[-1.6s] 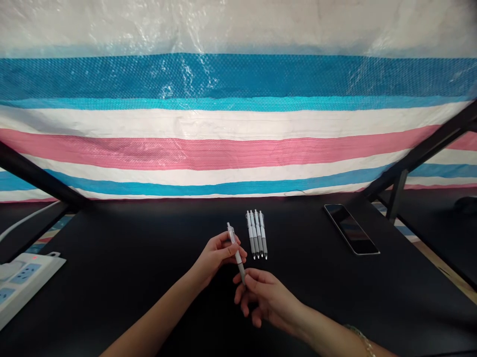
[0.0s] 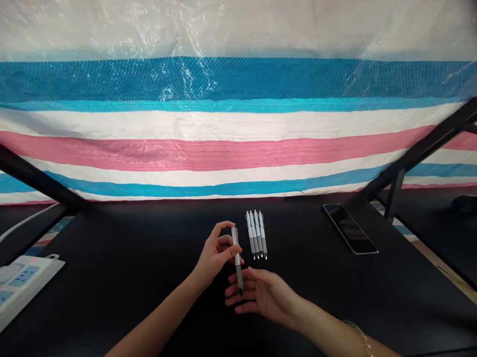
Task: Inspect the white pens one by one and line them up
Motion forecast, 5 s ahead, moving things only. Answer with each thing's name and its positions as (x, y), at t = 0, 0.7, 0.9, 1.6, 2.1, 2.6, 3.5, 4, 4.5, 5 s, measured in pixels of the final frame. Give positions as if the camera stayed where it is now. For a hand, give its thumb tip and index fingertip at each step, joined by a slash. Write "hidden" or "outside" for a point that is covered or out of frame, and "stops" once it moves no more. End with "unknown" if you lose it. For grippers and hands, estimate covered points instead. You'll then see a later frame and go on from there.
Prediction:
white pen with gray grip: (238, 260) (235, 256) (235, 254) (237, 235) stops
white pen with gray grip: (250, 235) (250, 235) (250, 235) (250, 235) (250, 241) (235, 250) (238, 259) stops
left hand: (242, 246)/(236, 226) (238, 240)/(231, 224) (238, 240)/(230, 223) (240, 223)/(237, 207) (235, 244)/(232, 235) (228, 234)/(232, 232) (238, 245)/(240, 247) (232, 238)/(237, 238) stops
right hand: (250, 266)/(231, 281) (250, 267)/(232, 282) (250, 270)/(232, 282) (258, 266)/(245, 258) (253, 267)/(245, 268) (259, 284)/(247, 281) (241, 282)/(243, 302) (243, 278)/(234, 288) stops

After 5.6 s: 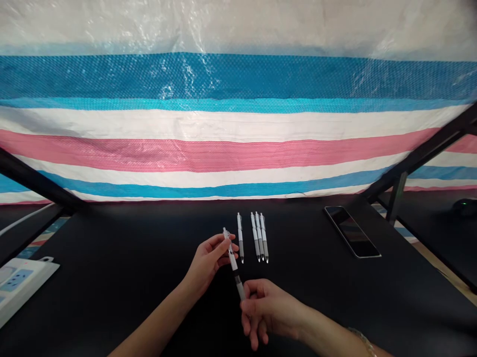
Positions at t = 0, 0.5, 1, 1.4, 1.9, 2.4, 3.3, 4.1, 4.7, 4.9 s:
white pen with gray grip: (234, 266) (224, 256) (237, 268) (237, 268) (237, 264) (237, 263) (238, 261) (239, 272) (236, 267) (235, 264)
left hand: (231, 239)/(234, 238) (214, 227)/(217, 224) (235, 244)/(236, 246) (234, 244)/(237, 248) (233, 243)/(236, 244) (232, 242)/(236, 244) (233, 243)/(236, 244) (238, 248)/(233, 235) (235, 244)/(230, 233) (233, 242)/(228, 230)
right hand: (242, 306)/(246, 302) (243, 316)/(246, 306) (241, 303)/(248, 299) (242, 291)/(244, 303) (247, 279)/(242, 293) (246, 280)/(241, 289) (249, 273)/(239, 286) (250, 275)/(233, 289) stops

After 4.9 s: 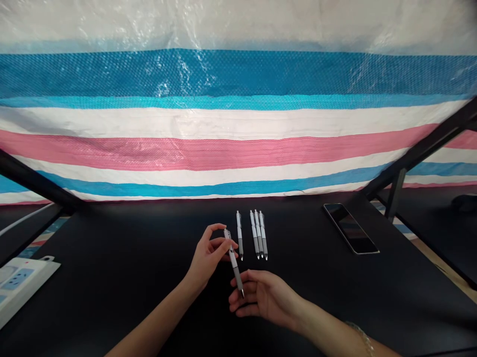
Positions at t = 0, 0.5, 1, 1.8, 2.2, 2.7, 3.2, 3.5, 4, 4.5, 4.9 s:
white pen with gray grip: (234, 262) (232, 260) (230, 259) (236, 234) stops
white pen with gray grip: (254, 234) (254, 234) (254, 234) (254, 234) (254, 231) (251, 238) (260, 240) (233, 252) (234, 256) (234, 258) (234, 263)
left hand: (231, 240)/(226, 228) (229, 237)/(225, 225) (228, 234)/(224, 225) (237, 222)/(233, 212) (239, 249)/(244, 233) (242, 258)/(253, 248) (239, 251)/(241, 236) (224, 234)/(228, 232) (228, 240)/(231, 239) (232, 243)/(231, 242) (232, 242)/(233, 239)
right hand: (249, 272)/(233, 285) (249, 271)/(234, 285) (249, 271)/(235, 284) (244, 289)/(234, 294) (259, 267)/(244, 252) (251, 268)/(251, 269) (278, 259)/(276, 256) (257, 290)/(245, 288) (244, 278)/(225, 293) (244, 277)/(234, 291) (242, 282)/(236, 292)

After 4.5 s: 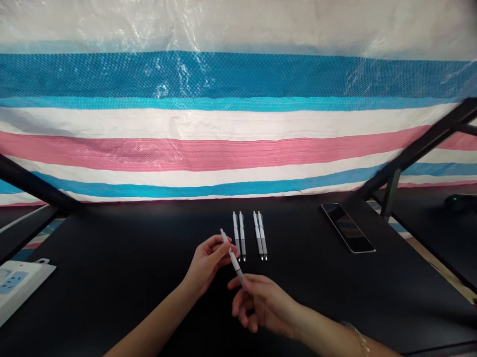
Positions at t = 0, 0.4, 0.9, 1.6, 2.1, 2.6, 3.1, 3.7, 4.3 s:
white pen with gray grip: (233, 259) (233, 264) (233, 262) (233, 260) (226, 257) (224, 254) (235, 263) (235, 266) (233, 260)
left hand: (231, 243)/(231, 242) (231, 242)/(232, 240) (230, 241)/(230, 239) (228, 239)/(228, 237) (216, 230)/(217, 228) (210, 227)/(211, 225) (231, 244)/(229, 243) (230, 244)/(230, 245) (227, 242)/(228, 241)
right hand: (244, 277)/(233, 291) (242, 282)/(235, 293) (243, 282)/(236, 294) (245, 279)/(238, 287) (240, 302)/(245, 296) (241, 305)/(246, 296) (240, 289)/(248, 289) (241, 284)/(242, 299) (244, 275)/(235, 292)

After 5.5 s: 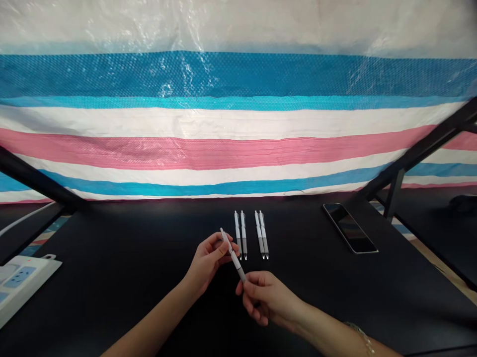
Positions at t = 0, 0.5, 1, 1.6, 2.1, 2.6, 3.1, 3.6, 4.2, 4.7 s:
white pen with gray grip: (235, 259) (234, 265) (235, 267) (235, 265) (233, 235) stops
white pen with gray grip: (259, 234) (259, 234) (259, 234) (259, 234) (259, 234) (259, 234) (256, 240) (227, 271) (231, 272) (236, 279)
left hand: (230, 242)/(231, 240) (233, 242)/(229, 227) (233, 242)/(229, 231) (232, 240)/(228, 230) (235, 218)/(230, 208) (236, 249)/(232, 238) (227, 244)/(226, 236) (225, 241)/(225, 240) (227, 247)/(229, 249) (233, 255)/(235, 255)
right hand: (241, 282)/(239, 294) (247, 274)/(232, 285) (248, 273)/(231, 286) (248, 272)/(231, 284) (248, 273)/(232, 288) (265, 260)/(251, 253) (264, 260)/(255, 260) (249, 272)/(252, 271) (240, 292)/(225, 301) (238, 299)/(232, 320)

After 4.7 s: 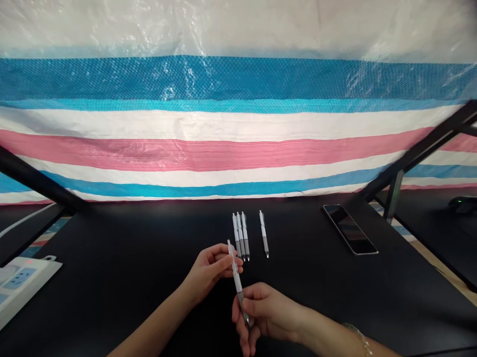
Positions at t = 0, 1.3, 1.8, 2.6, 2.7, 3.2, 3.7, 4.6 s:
white pen with gray grip: (237, 280) (234, 270) (234, 269) (224, 263) (224, 263) (235, 270) stops
left hand: (234, 256)/(236, 256) (230, 246)/(231, 244) (229, 246)/(230, 243) (210, 232)/(212, 230) (210, 233)/(212, 230) (229, 248)/(229, 246) (225, 246)/(227, 243) (226, 246)/(228, 243)
right hand: (239, 300)/(233, 322) (244, 284)/(237, 293) (243, 289)/(240, 290) (241, 324)/(245, 314) (242, 321)/(246, 311) (239, 302)/(249, 299) (246, 276)/(239, 298) (241, 296)/(245, 292)

